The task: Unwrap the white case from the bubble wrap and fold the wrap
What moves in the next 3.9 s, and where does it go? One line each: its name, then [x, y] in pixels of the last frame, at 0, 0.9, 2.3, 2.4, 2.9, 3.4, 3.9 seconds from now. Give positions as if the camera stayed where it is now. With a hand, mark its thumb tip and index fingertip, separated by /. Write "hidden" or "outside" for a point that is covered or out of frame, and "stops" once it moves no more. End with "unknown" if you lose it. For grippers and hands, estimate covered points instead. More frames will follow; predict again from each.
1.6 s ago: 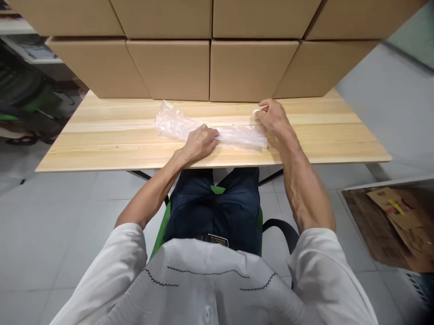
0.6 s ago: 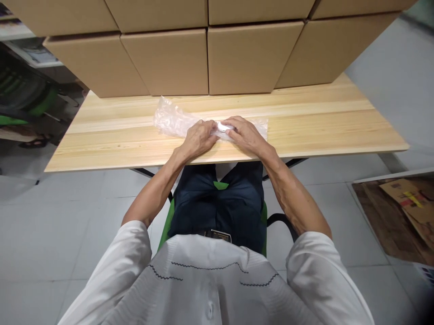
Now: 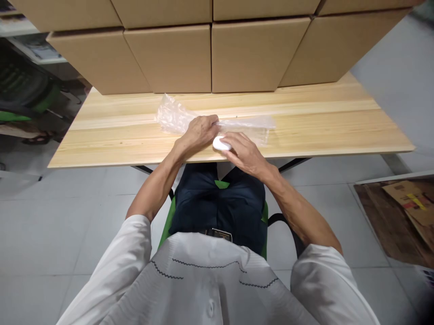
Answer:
white earbud case: [222, 144] [226, 130] [225, 133] [226, 132] [226, 134] [225, 134] [237, 131]
pale pink bubble wrap: [214, 124] [220, 123] stops
right hand: [223, 151]/[215, 143] [228, 134]/[222, 127] [227, 138]/[224, 135] [225, 137]/[226, 131] [223, 136]/[228, 135] [223, 138]/[228, 136] [238, 137]/[242, 131]

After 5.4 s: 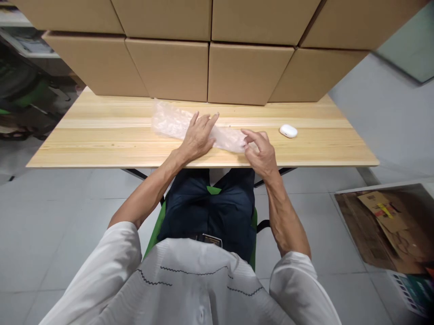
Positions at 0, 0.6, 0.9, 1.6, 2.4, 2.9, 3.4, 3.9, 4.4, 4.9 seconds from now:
pale pink bubble wrap: [202, 130] [197, 143] [194, 141] [191, 137] [206, 133] [193, 139] [192, 133] [191, 131] [196, 132] [200, 129]
left hand: [215, 138]/[218, 117] [183, 156]/[186, 154] [194, 164]/[202, 157] [195, 161]/[201, 158] [180, 160]/[182, 161] [186, 173]/[190, 170] [181, 144]/[173, 152] [179, 136]/[177, 140] [196, 129]/[194, 132] unknown
right hand: [247, 147]/[239, 130] [226, 173]/[216, 174] [218, 171]/[208, 165] [228, 161]/[226, 157] [256, 122]/[245, 120] [238, 171]/[227, 158] [238, 144]/[244, 150] [240, 140]/[241, 144] [239, 139]/[240, 141] [243, 138]/[244, 137]

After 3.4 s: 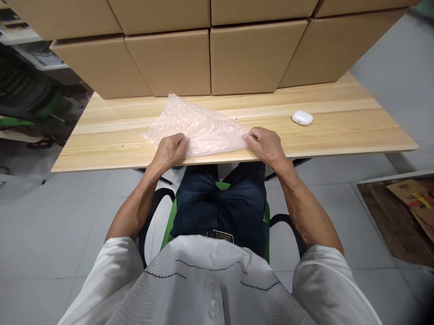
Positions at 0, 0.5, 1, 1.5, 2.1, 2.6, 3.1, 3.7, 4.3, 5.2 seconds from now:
pale pink bubble wrap: [197, 129] [196, 127] [200, 127] [205, 124] [204, 124] [198, 124] [202, 126] [198, 126] [205, 128] [199, 128]
left hand: [186, 141]/[179, 150] [184, 133]/[182, 137] [200, 124]/[198, 128] unknown
right hand: [245, 136]/[252, 142] [247, 132]/[248, 136] [246, 131]/[247, 133] [250, 129]/[251, 129] [250, 130]/[251, 129] [251, 130]/[251, 128] [257, 129]/[257, 129] [232, 130]/[230, 121] [219, 139]/[223, 126] [202, 130]/[199, 122]

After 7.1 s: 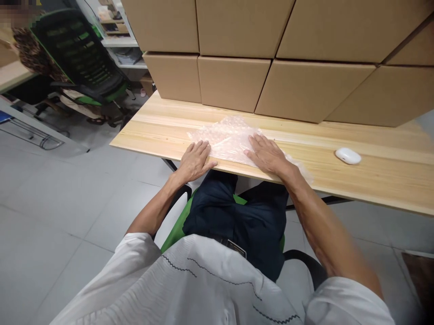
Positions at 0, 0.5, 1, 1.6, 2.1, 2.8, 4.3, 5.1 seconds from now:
pale pink bubble wrap: [235, 143] [237, 145] [239, 147] [240, 148] [241, 145] [252, 146] [256, 151] [251, 148]
left hand: [213, 162]/[210, 147] [214, 170]/[216, 161] [213, 167]/[218, 166] [214, 169]/[219, 168] [213, 164]/[216, 162] [230, 161]/[234, 143] [245, 183]/[255, 182] [209, 163]/[213, 145]
right hand: [245, 151]/[249, 137] [253, 152]/[252, 138] [255, 154]/[253, 139] [256, 154]/[254, 139] [257, 154]/[256, 139] [251, 146]/[253, 151] [274, 154]/[274, 158] [247, 174]/[252, 164]

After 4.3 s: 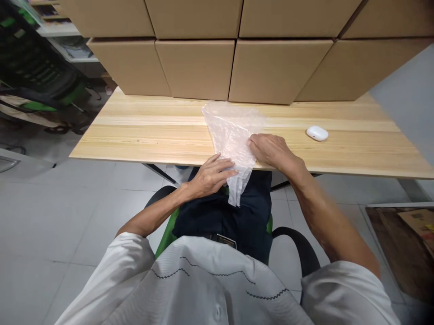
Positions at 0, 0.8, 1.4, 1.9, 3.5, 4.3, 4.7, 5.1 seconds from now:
pale pink bubble wrap: [233, 142] [228, 140] [229, 138] [232, 141] [221, 137] [220, 136] stops
left hand: [226, 176]/[236, 173] [187, 162]/[187, 142] [172, 160]/[175, 162] [199, 175]/[199, 154] [188, 157]/[184, 163] [181, 158]/[176, 164] [193, 157]/[187, 147] [213, 145]/[211, 140]
right hand: [251, 143]/[252, 146] [227, 166]/[232, 156] [229, 166]/[230, 159] [228, 160]/[228, 168] [223, 144]/[235, 142] [223, 150]/[235, 145] [223, 149]/[232, 144] [230, 147]/[235, 147]

